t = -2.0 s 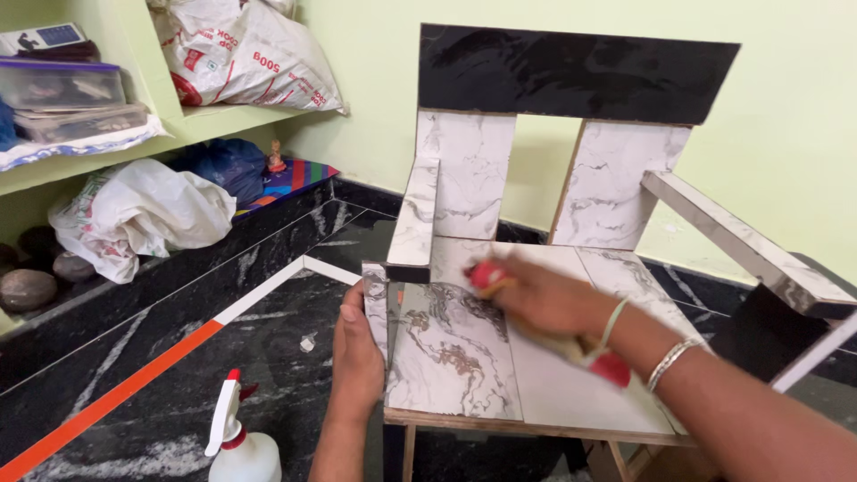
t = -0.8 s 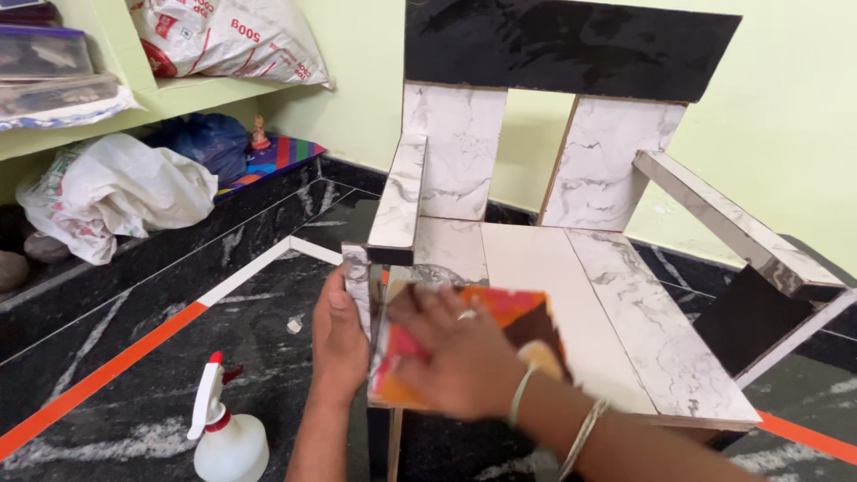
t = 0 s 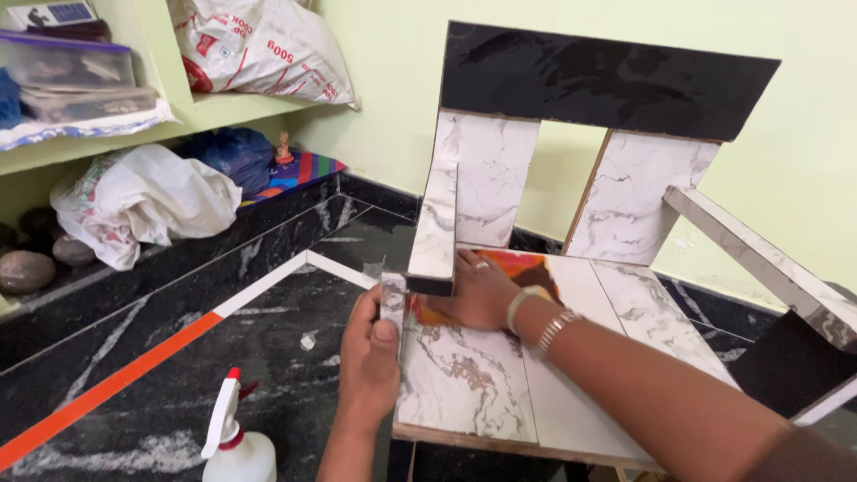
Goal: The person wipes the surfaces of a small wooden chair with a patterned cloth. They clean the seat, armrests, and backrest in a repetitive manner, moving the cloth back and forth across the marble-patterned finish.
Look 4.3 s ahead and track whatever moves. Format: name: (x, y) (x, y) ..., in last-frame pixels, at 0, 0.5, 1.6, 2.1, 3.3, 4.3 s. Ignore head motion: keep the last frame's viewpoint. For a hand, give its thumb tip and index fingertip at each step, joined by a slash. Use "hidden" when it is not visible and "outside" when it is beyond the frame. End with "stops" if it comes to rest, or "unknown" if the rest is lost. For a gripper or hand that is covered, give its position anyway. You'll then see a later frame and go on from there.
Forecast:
orange and brown patterned cloth: (493, 284) (605, 289) (500, 386) (508, 366) (577, 337) (604, 289)
right hand: (431, 303)/(435, 266) (541, 289)/(547, 258) (418, 413)/(420, 339) (437, 407)/(419, 341) (514, 351)/(506, 286) (543, 294)/(540, 271)

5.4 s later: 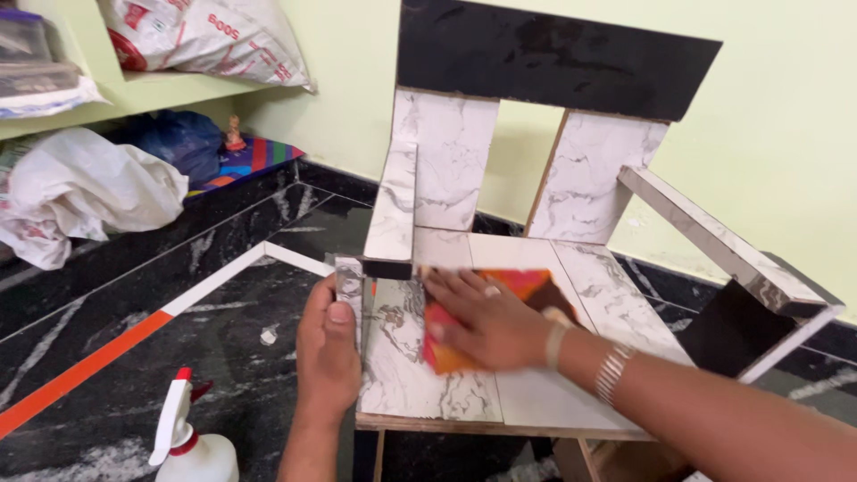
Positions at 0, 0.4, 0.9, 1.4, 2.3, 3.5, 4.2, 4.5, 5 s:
orange and brown patterned cloth: (498, 316) (467, 258) (505, 378) (485, 365) (565, 454) outside (542, 268) (569, 352) (587, 315)
left hand: (339, 305)/(357, 278) (348, 303)/(365, 274) (346, 304)/(359, 271) (335, 307)/(360, 279) (336, 294)/(319, 271) outside (601, 271)/(617, 223) (625, 346)/(583, 332) (671, 341)/(615, 285)
right hand: (438, 329)/(434, 278) (408, 277)/(400, 245) (446, 405)/(426, 344) (411, 388)/(412, 317) (626, 432)/(586, 415) outside/(601, 480) (786, 407)/(742, 395) outside/(851, 404) (761, 344)/(703, 330)

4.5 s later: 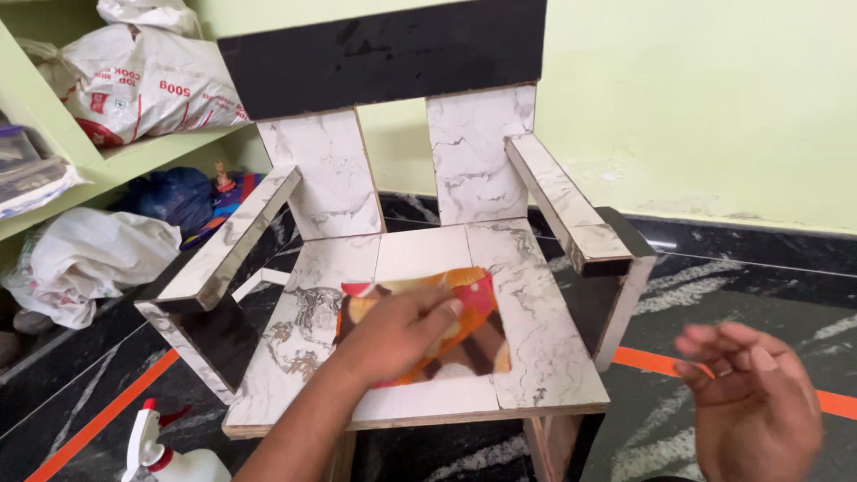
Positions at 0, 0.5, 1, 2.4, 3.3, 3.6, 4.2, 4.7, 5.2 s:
orange and brown patterned cloth: (426, 328) (465, 285) (476, 328) (486, 335) (485, 324) (487, 333) stops
left hand: (464, 315)/(456, 304) (539, 298)/(500, 249) (557, 360)/(531, 291) (575, 340)/(531, 277) (577, 332)/(538, 277) (597, 369)/(537, 283) (604, 367)/(537, 286) (606, 367)/(534, 282) (599, 389)/(532, 286)
right hand: (771, 352)/(721, 332) (625, 285)/(589, 278) (632, 295)/(599, 274) (631, 297)/(596, 274) (629, 290)/(589, 273) (630, 294)/(591, 274) (622, 297)/(589, 269) (627, 296)/(591, 271) (631, 298)/(592, 270)

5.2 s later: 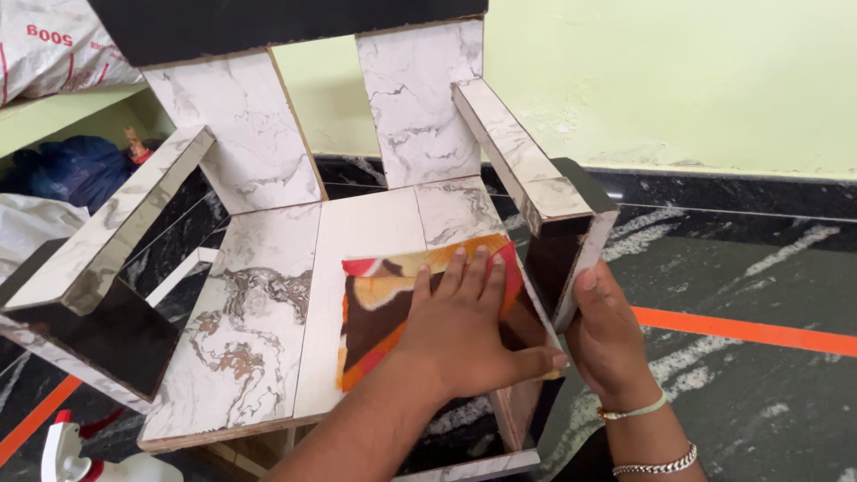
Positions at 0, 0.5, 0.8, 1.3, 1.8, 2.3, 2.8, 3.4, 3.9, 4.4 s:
orange and brown patterned cloth: (439, 315) (415, 314) (404, 314) (391, 328) (420, 291) (404, 300) (431, 264) (403, 302) (432, 256) (426, 255)
left hand: (561, 365)/(489, 257) (532, 353)/(472, 260) (532, 352)/(463, 257) (512, 378)/(456, 274) (532, 327)/(469, 242) (527, 331)/(461, 248) (493, 247)/(459, 207) (489, 305)/(464, 246) (510, 243)/(483, 195) (459, 390)/(468, 361)

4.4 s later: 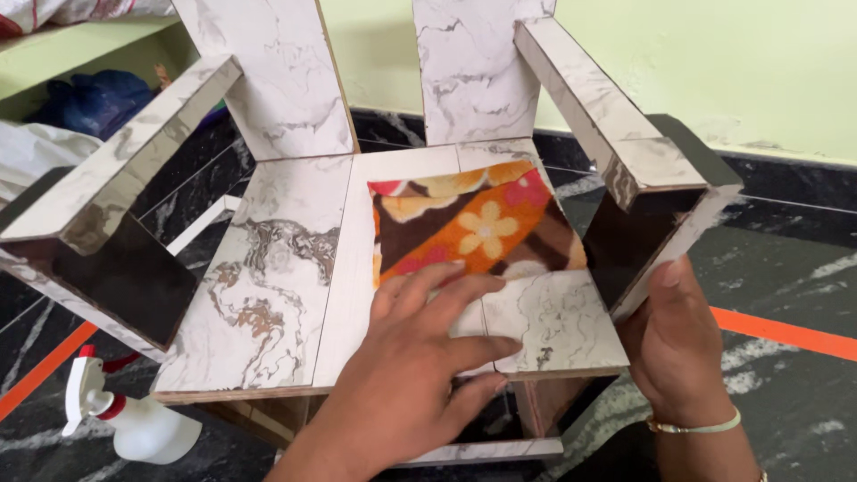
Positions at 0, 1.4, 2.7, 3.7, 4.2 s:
orange and brown patterned cloth: (471, 228) (471, 226) (478, 254) (509, 263) (508, 282)
left hand: (496, 386)/(509, 354) (566, 213)/(530, 166) (568, 232)/(538, 177) (615, 211)/(616, 198) (604, 253)/(597, 229)

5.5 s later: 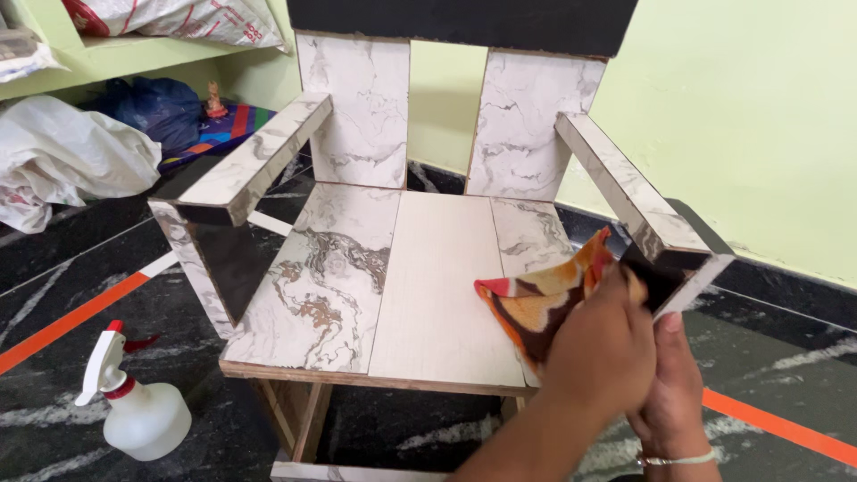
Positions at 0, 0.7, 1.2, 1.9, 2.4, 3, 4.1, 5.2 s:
orange and brown patterned cloth: (560, 301) (530, 314) (554, 308) (531, 340) (523, 309) (509, 273) (521, 259) (321, 218)
left hand: (634, 316)/(617, 285) (625, 332)/(608, 296) (612, 367)/(621, 304) (619, 379)/(601, 340) (609, 353)/(593, 291) (595, 299)/(575, 252) (604, 273)/(583, 229) (393, 208)/(364, 180)

